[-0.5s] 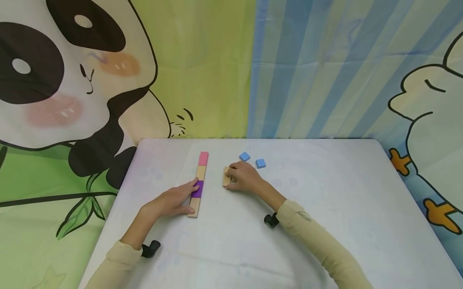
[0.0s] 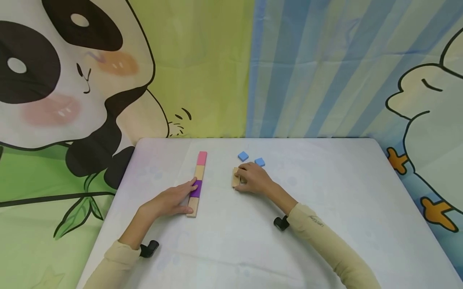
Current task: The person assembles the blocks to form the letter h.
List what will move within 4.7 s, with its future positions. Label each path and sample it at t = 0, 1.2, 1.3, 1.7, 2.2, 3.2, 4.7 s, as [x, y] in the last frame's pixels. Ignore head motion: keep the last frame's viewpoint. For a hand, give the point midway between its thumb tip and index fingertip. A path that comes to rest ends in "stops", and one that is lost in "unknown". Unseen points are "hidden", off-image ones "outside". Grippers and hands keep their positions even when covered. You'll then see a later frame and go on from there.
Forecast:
plain wooden rectangular block: [236, 177] [228, 203] stops
right hand: [233, 183] [224, 205] [224, 206] [224, 207] [238, 197] [245, 185] [253, 177]

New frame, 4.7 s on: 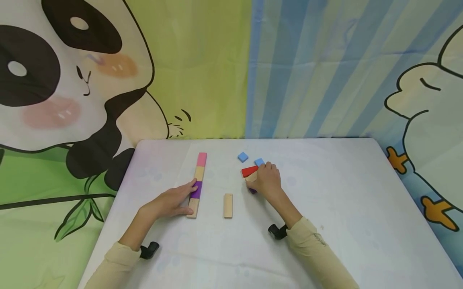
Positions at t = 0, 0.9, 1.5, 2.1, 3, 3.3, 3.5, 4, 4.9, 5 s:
plain wooden rectangular block: [252, 177] [230, 183] stops
right hand: [253, 177] [225, 183] [225, 182] [224, 185] [225, 186] [225, 183] [230, 176] [241, 173] [251, 179] [251, 179]

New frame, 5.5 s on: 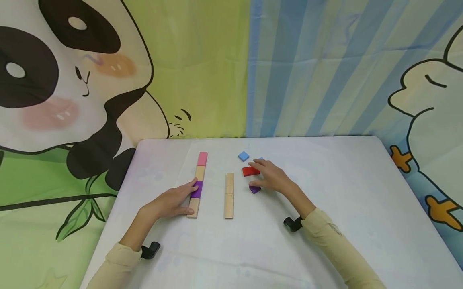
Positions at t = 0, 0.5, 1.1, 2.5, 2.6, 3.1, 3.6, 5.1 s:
red rectangular block: [251, 171] [251, 171] [248, 171] [217, 161] [215, 162] stops
right hand: [247, 175] [243, 174] [243, 174] [211, 163] [210, 163] [207, 164] [207, 165] [260, 198]

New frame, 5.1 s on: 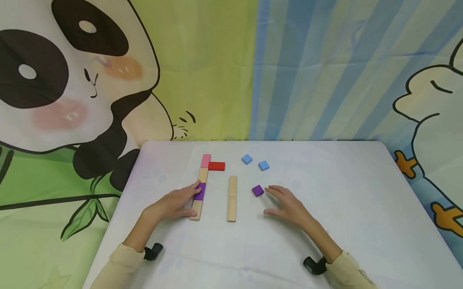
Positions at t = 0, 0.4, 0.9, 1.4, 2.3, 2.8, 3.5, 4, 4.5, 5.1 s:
small purple square block: [258, 190] [258, 190] [258, 190] [258, 191] [257, 186] [256, 184] [251, 177] [248, 175] [246, 172] [244, 169]
right hand: [263, 201] [260, 200] [254, 193] [254, 193] [254, 188] [253, 185] [247, 179] [244, 176] [241, 174] [240, 172]

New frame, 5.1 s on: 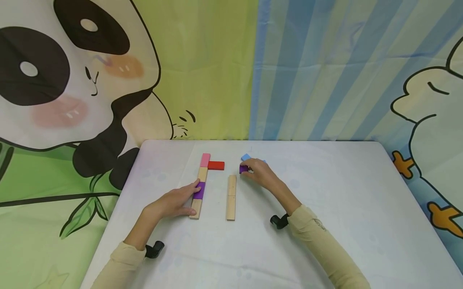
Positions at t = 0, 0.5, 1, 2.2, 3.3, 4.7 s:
small purple square block: [244, 169] [240, 167] [234, 163] [228, 164] stops
right hand: [239, 171] [235, 169] [229, 166] [222, 164] [223, 166] [266, 166]

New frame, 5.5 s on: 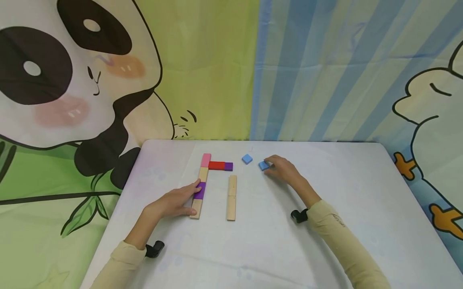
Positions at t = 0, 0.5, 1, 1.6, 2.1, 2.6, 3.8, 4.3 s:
small blue square block: [264, 165] [263, 165] [262, 165] [262, 165] [257, 162] [251, 162] [236, 166] [236, 166]
right hand: [263, 167] [261, 167] [260, 167] [258, 166] [252, 164] [246, 164] [231, 167] [229, 168]

